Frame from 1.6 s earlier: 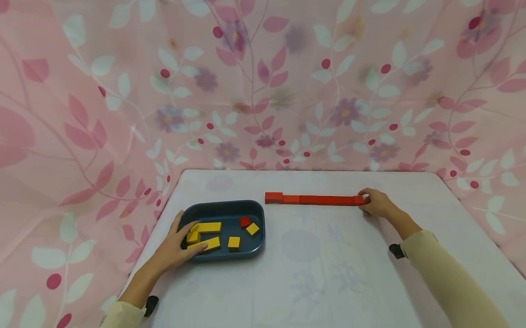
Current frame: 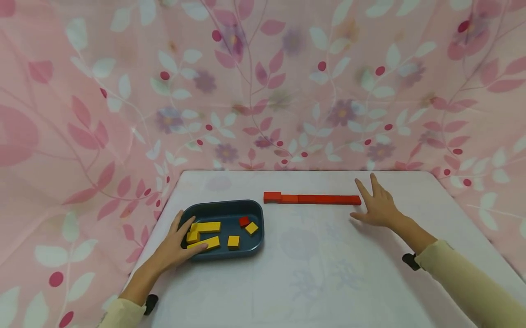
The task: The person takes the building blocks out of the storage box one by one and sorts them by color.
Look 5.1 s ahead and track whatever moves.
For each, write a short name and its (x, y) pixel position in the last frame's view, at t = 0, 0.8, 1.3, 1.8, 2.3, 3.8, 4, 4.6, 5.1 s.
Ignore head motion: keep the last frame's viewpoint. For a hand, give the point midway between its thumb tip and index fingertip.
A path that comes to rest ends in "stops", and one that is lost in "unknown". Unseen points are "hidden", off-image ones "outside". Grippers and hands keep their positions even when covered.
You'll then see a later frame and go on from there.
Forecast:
small red cube block: (244, 220) (244, 220) (244, 220) (244, 220) hidden (226, 232) (225, 232) (224, 233) (224, 222)
right hand: (353, 198) (299, 201) (270, 195) (236, 213) (219, 219) (222, 237) (221, 237) (221, 238) (216, 226)

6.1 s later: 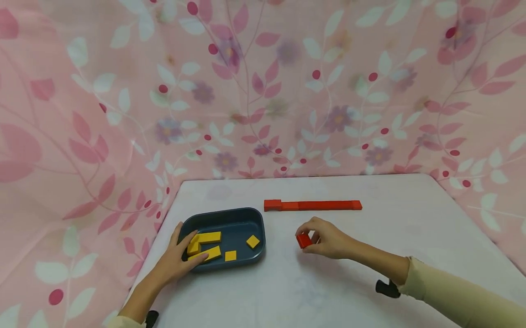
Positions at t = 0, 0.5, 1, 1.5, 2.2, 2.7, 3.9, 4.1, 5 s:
small red cube block: (303, 240) (335, 223) (355, 217) (378, 212) (374, 205) (367, 202) stops
right hand: (298, 246) (331, 228) (352, 222) (375, 216) (372, 209) (366, 206) (364, 205) (366, 198) (295, 208)

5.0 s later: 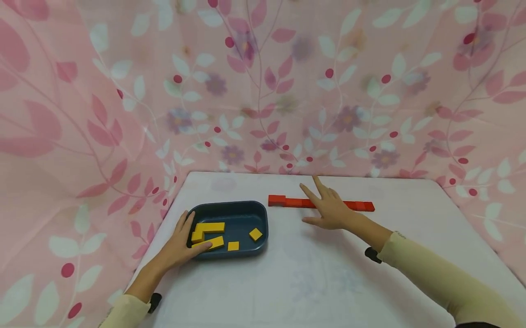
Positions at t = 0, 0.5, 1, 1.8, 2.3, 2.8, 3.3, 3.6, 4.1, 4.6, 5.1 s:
long yellow block: (213, 227) (213, 227) (213, 227) (213, 227) (213, 227) (209, 229) (211, 229) (211, 229) (215, 225) (227, 216) (247, 206)
right hand: (300, 204) (267, 216) (239, 226) (215, 228) (207, 228) (207, 233) (208, 235) (209, 234) (215, 228) (227, 219) (246, 209)

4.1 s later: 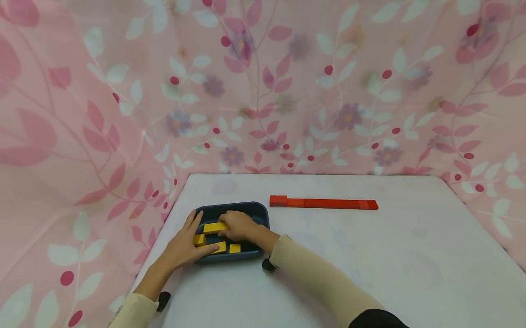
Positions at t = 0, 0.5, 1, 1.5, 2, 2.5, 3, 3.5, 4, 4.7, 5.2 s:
long yellow block: (216, 227) (229, 218) (248, 207) (275, 210) (279, 223) stops
dark blue storage box: (228, 231) (228, 232) (223, 233) (217, 235) stops
left hand: (206, 230) (203, 231) (199, 233) (192, 235) stops
right hand: (216, 231) (228, 221) (247, 210) (274, 215) (282, 225) (284, 225) (284, 225) (284, 224) (284, 224) (284, 224) (274, 211)

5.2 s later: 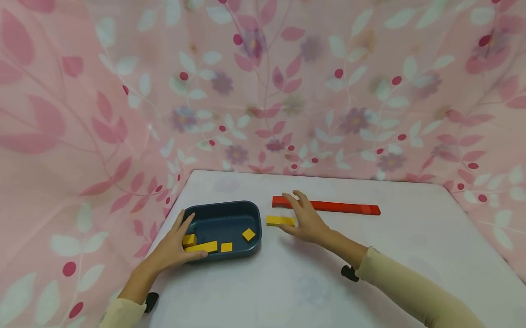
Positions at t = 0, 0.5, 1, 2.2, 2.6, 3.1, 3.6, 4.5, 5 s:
long yellow block: (202, 248) (202, 248) (202, 248) (202, 250) (202, 250) (202, 247) (203, 239) (235, 228) (277, 228)
right hand: (278, 211) (262, 216) (236, 227) (204, 250) (206, 252) (207, 251) (209, 240) (241, 233) (282, 230)

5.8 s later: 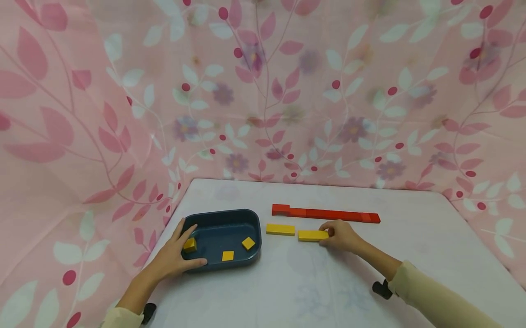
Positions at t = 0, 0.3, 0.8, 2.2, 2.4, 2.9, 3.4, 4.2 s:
right hand: (318, 239) (317, 238) (317, 237) (315, 236) (315, 232) (296, 224) (262, 230) (214, 239)

